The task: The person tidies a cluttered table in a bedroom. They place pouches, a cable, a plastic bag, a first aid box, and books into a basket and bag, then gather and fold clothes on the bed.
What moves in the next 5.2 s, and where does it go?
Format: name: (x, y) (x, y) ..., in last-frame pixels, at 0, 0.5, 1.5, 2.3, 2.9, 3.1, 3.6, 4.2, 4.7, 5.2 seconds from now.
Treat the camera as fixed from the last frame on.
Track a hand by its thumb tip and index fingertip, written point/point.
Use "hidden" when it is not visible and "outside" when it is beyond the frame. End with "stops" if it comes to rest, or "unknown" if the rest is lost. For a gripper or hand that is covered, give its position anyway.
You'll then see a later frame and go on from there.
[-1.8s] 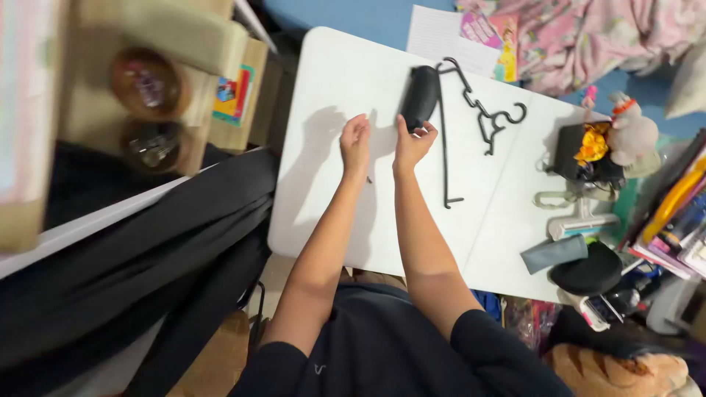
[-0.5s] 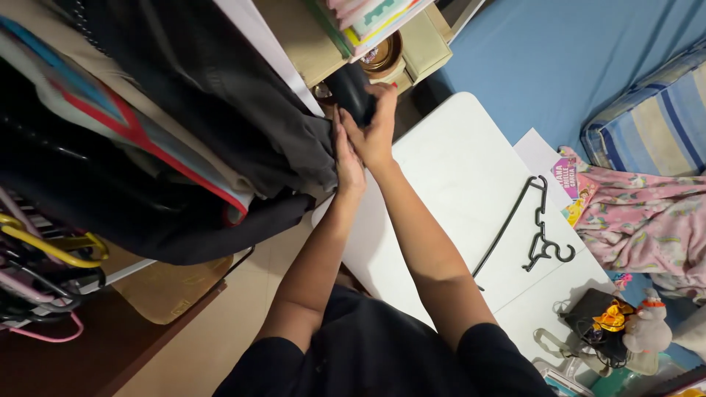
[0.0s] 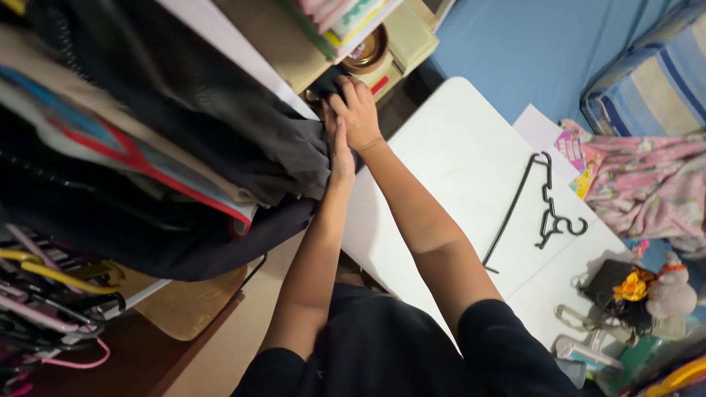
black plastic hanger: (537, 210) (537, 210) (498, 180) (286, 340) (269, 333) (223, 316) (80, 328) hidden hidden hidden
left hand: (338, 118)/(327, 97) (432, 179)/(429, 162) (482, 227)/(490, 227) outside/(163, 373) outside (26, 345)/outside outside outside outside outside
right hand: (326, 104)/(332, 93) (458, 174)/(467, 171) (450, 265)/(458, 264) outside outside outside outside outside/(16, 386) outside outside

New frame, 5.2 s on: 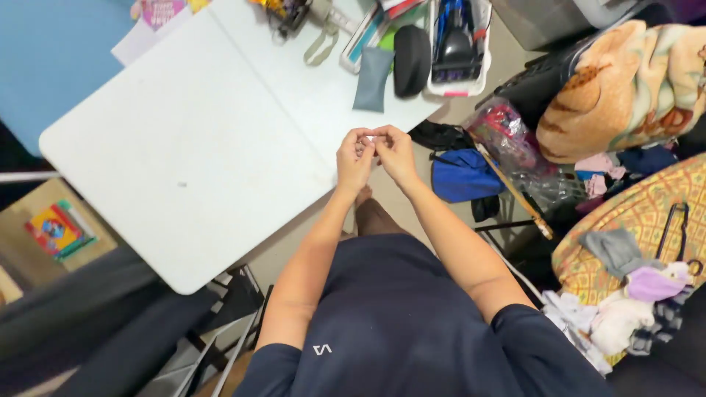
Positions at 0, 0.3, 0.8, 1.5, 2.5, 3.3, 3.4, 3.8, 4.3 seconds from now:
blue-gray flat pouch: (373, 79) (373, 79) (374, 74) (253, 161) outside outside outside stops
round black zip case: (410, 61) (410, 61) (404, 52) (257, 124) outside outside outside outside outside
left hand: (369, 139)/(369, 130) (373, 102)/(365, 90) (381, 84)/(360, 77) (260, 165)/(249, 151) outside outside outside outside outside
right hand: (376, 137)/(373, 131) (408, 78)/(431, 62) (394, 66)/(424, 51) (275, 138)/(262, 97) outside outside outside outside outside

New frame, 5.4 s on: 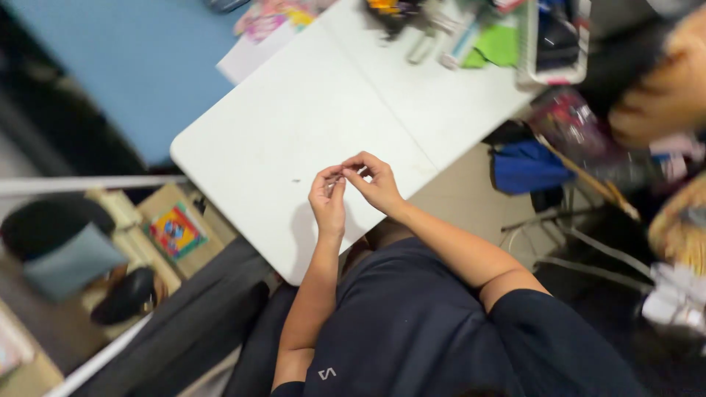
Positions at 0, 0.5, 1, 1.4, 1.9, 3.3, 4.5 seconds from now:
white basket with pink handles: (555, 39) (555, 39) (572, 23) (553, 34) (553, 34) (553, 34) (550, 39)
black vacuum brush head: (557, 44) (557, 44) (557, 44) (556, 32) (575, 19) (472, 89) (472, 89)
gray vacuum crevice nozzle: hidden hidden outside outside outside (505, 50) (505, 50)
left hand: (342, 177)/(340, 167) (518, 145)/(522, 139) (565, 66)/(565, 58) (574, 39)/(555, 11) (603, 23)/outside (535, 40)/(529, 22) (534, 60)/(527, 53)
right hand: (346, 170)/(346, 167) (530, 142)/(529, 139) (604, 54)/(604, 52) (577, 16)/(590, 1) (608, 12)/(607, 7) (535, 6)/outside (522, 23)/(518, 22)

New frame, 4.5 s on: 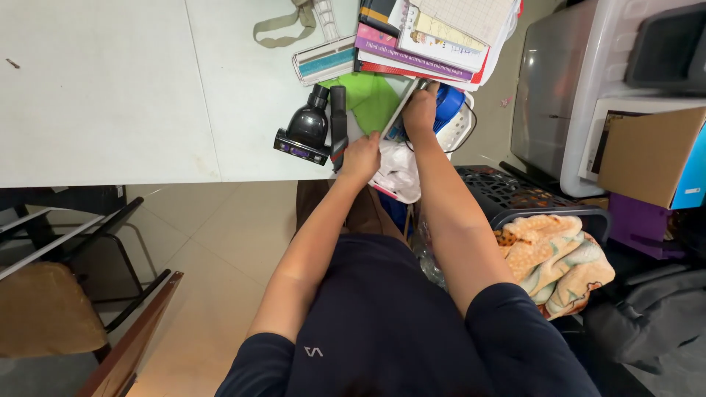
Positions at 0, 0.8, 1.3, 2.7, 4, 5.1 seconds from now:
white basket with pink handles: (417, 140) (411, 142) (425, 147) (417, 195) stops
blue tape dispenser: (446, 107) (427, 105) (440, 115) (424, 130) stops
white plastic carrier bag: (395, 168) (395, 168) (395, 168) (386, 160) (368, 129) (405, 122)
left hand: (376, 150)/(376, 137) (363, 153)/(365, 138) (385, 160)/(391, 142) (387, 150)/(385, 141) (338, 96)/(360, 121) (424, 158)/(425, 141)
right hand: (412, 100)/(410, 95) (412, 115)/(418, 108) (435, 123)/(462, 120) (383, 168)/(412, 136) (414, 145)/(415, 122) (452, 155)/(449, 152)

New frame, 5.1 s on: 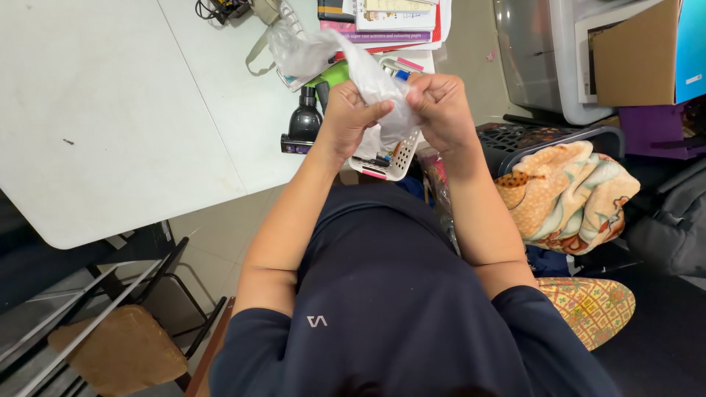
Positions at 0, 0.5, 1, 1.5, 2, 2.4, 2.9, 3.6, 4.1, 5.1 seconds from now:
white basket with pink handles: (388, 138) (388, 138) (388, 138) (388, 138) (388, 138) (388, 138) (388, 138) (388, 138) (388, 138) (267, 162)
black vacuum brush head: (304, 126) (304, 126) (304, 126) (304, 126) (304, 126) (304, 126) (304, 126) (307, 108) (394, 109) (272, 181)
gray vacuum crevice nozzle: (323, 96) (323, 96) (323, 96) (323, 96) (323, 96) (323, 96) (323, 96) (330, 97) (402, 140) (310, 166)
blue tape dispenser: (403, 76) (403, 76) (403, 76) (403, 76) (403, 76) (403, 76) (403, 76) (403, 76) (403, 76) (257, 122)
white plastic carrier bag: (370, 83) (392, 65) (395, 63) (238, 39) (232, 101) stops
small translucent plastic bag: hidden hidden (372, 143) (390, 132) (381, 107) (404, 89) (380, 117) (379, 126) hidden hidden
left hand: (391, 105)/(390, 92) (399, 93)/(386, 57) (349, 62)/(369, 59) (172, 36)/(165, 22) (300, 121)/(275, 99) (366, 137)/(373, 112) (378, 140)/(388, 125) (321, 128)/(286, 98) (405, 137)/(384, 92) (275, 176)/(257, 168)
right hand: (410, 94)/(409, 93) (439, 64)/(437, 65) (477, 61)/(439, 49) (397, 126)/(400, 137) (391, 143)/(404, 120) (399, 127)/(409, 108) (386, 152)/(385, 142) (324, 119)/(339, 87) (410, 148)/(411, 122) (321, 148)/(320, 135)

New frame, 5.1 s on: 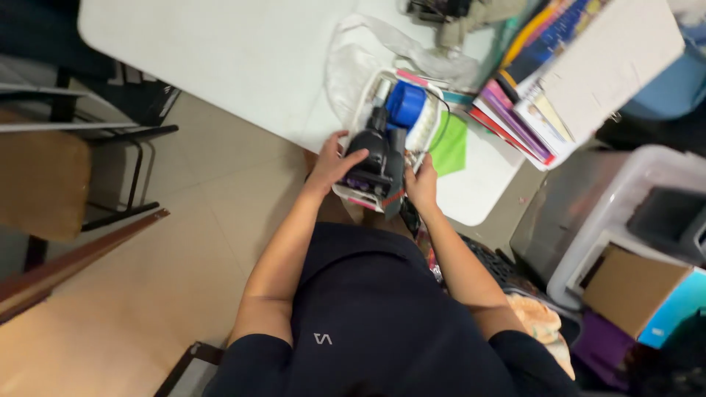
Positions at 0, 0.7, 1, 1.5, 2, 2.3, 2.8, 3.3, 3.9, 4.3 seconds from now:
white basket with pink handles: (388, 141) (266, 62) (264, 47) (264, 38) (264, 38) (261, 39) (255, 54) (179, 103) (22, 207) (14, 189)
black vacuum brush head: (367, 157) (254, 74) (253, 65) (246, 38) (250, 54) (252, 56) (245, 69) (186, 130) (48, 219) (38, 198)
gray vacuum crevice nozzle: (395, 171) (283, 83) (281, 70) (281, 69) (281, 69) (281, 69) (277, 94) (227, 135) (69, 200) (53, 182)
blue tape dispenser: (405, 106) (267, 18) (270, 7) (269, 2) (269, 2) (269, 2) (262, 7) (167, 63) (2, 188) outside
white and teal vacuum floor head: (447, 98) (447, 98) (447, 98) (451, 88) (375, 84) (270, 28) (265, 40) (163, 103) outside outside
left hand: (365, 154)/(347, 134) (235, 65)/(227, 63) (240, 53)/(224, 38) (261, 32)/outside (244, 51)/(223, 28) (225, 26)/(222, 23) (218, 59)/(220, 62) (171, 136)/(156, 131) (30, 233)/(29, 234) (31, 206)/(23, 210)
right hand: (408, 164)/(416, 155) (292, 68)/(301, 55) (363, 56)/(370, 51) (444, 67)/(439, 80) (336, 93)/(382, 100) (274, 60)/(291, 31) (270, 51)/(282, 45) (179, 113)/(187, 99) (17, 203)/(17, 194) outside

